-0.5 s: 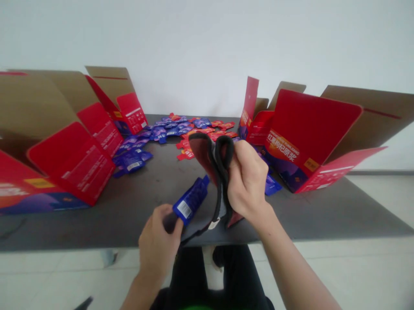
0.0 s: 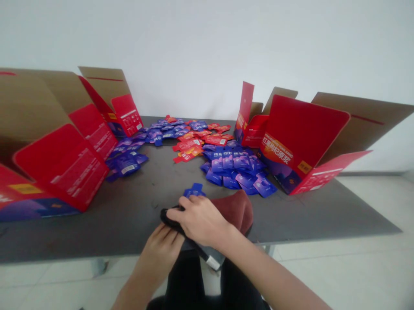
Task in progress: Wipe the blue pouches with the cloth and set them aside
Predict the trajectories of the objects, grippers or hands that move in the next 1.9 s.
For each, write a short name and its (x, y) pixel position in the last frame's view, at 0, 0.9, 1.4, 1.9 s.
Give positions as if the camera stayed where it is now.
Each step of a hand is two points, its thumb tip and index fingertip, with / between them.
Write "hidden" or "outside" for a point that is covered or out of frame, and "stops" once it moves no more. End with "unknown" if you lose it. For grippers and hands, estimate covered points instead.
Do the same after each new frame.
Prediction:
maroon and grey cloth: (225, 220) (229, 210) (226, 216) (221, 201)
blue pouch: (193, 195) (192, 208) (194, 205) (193, 217)
left hand: (181, 237)/(186, 234) (188, 229)/(198, 226) (186, 230)/(195, 232) (190, 227)/(199, 227)
right hand: (184, 217)/(176, 216) (187, 198)/(182, 198) (183, 205)/(178, 207) (183, 185)/(180, 186)

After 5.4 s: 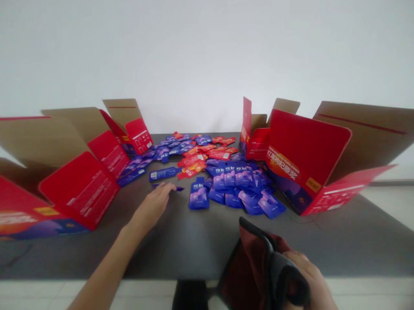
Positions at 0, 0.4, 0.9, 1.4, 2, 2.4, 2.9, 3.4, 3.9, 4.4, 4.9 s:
maroon and grey cloth: hidden (253, 273) (206, 257) (200, 222) (207, 225) (195, 242) (197, 213) (211, 209) (209, 228) (220, 216) (228, 214)
blue pouch: (175, 188) (172, 202) (166, 229) (163, 237) (167, 237) (166, 230) (167, 234) (172, 229) (178, 229) (183, 230) (191, 236)
left hand: (166, 194)/(175, 189) (181, 217)/(175, 203) (158, 255)/(174, 242) (137, 277)/(166, 254) (147, 261)/(171, 246) (147, 261)/(171, 249) (147, 258)/(171, 247) (159, 251)/(177, 242) (156, 250)/(169, 247) (177, 238)/(187, 239) (181, 247)/(195, 242)

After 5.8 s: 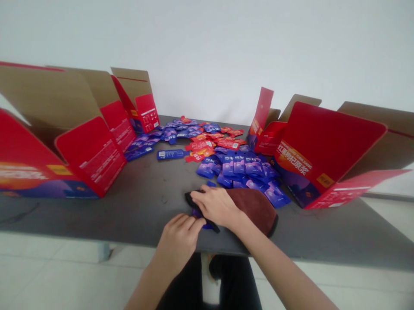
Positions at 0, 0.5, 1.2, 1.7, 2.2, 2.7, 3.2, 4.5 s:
maroon and grey cloth: (245, 211) (277, 162) (271, 201) (221, 216) (211, 214) (209, 196) (226, 195) outside
blue pouch: (203, 219) (205, 208) (191, 199) (192, 227) (197, 186) (191, 214) (197, 211) (243, 151)
left hand: (197, 223)/(205, 224) (195, 224)/(199, 224) (183, 216)/(190, 205) (189, 231)/(194, 225) (180, 235)/(194, 230) (181, 234)/(198, 225) (184, 233)/(200, 225) (227, 155)/(229, 157)
right hand: (194, 198)/(194, 199) (281, 117)/(272, 126) (257, 153)/(255, 163) (193, 208)/(195, 185) (191, 212)/(184, 202) (193, 184)/(189, 182) (200, 183)/(194, 180) outside

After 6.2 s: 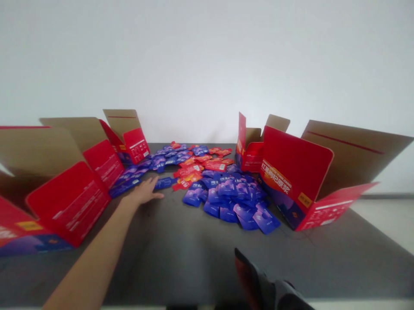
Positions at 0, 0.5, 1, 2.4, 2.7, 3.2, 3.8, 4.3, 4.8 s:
maroon and grey cloth: hidden hidden outside (202, 270) (183, 261) (200, 257) (204, 267) (206, 248) (205, 268)
blue pouch: (163, 183) (164, 179) (176, 238) (178, 283) (181, 265) (184, 266) (187, 265) (190, 265) (191, 224)

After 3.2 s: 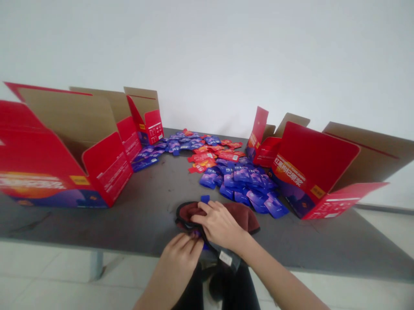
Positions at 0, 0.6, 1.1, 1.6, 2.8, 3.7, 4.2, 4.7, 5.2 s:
maroon and grey cloth: (221, 227) (227, 233) (226, 221) (228, 235) (239, 207) (224, 214) (225, 216) (228, 231) (253, 240)
blue pouch: (202, 235) (205, 235) (207, 236) (208, 203) (195, 208) (190, 218) (195, 224) (196, 226) (198, 209)
left hand: (192, 247)/(203, 241) (193, 245)/(202, 250) (195, 244)/(207, 240) (194, 245)/(201, 250) (188, 223)/(186, 221) (180, 235)/(192, 228) (182, 238)/(196, 231) (183, 237)/(195, 235) (191, 233)/(201, 222)
right hand: (202, 221)/(194, 219) (207, 228)/(196, 219) (199, 214)/(201, 215) (201, 228)/(203, 230) (246, 189)/(238, 189) (192, 199)/(193, 197) (191, 202)/(190, 201) (192, 214)/(189, 214) (235, 219)/(228, 217)

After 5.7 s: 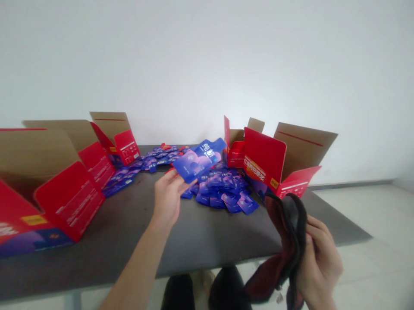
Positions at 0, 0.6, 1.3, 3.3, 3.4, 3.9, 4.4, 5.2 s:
maroon and grey cloth: (285, 245) (300, 252) (306, 254) hidden hidden hidden (231, 240) (202, 246)
blue pouch: (198, 159) (199, 188) hidden hidden hidden hidden hidden hidden
blue pouch: hidden hidden hidden hidden hidden (165, 157) (158, 199) (172, 209)
left hand: (189, 174)/(189, 170) (204, 187)/(199, 187) (198, 181)/(202, 178) (172, 163)/(170, 160) (172, 164)/(170, 160) (165, 160)/(168, 158) (149, 205)/(145, 200) (159, 250)/(166, 250)
right hand: (302, 233)/(291, 230) (314, 244)/(304, 241) (322, 254)/(310, 248) unknown

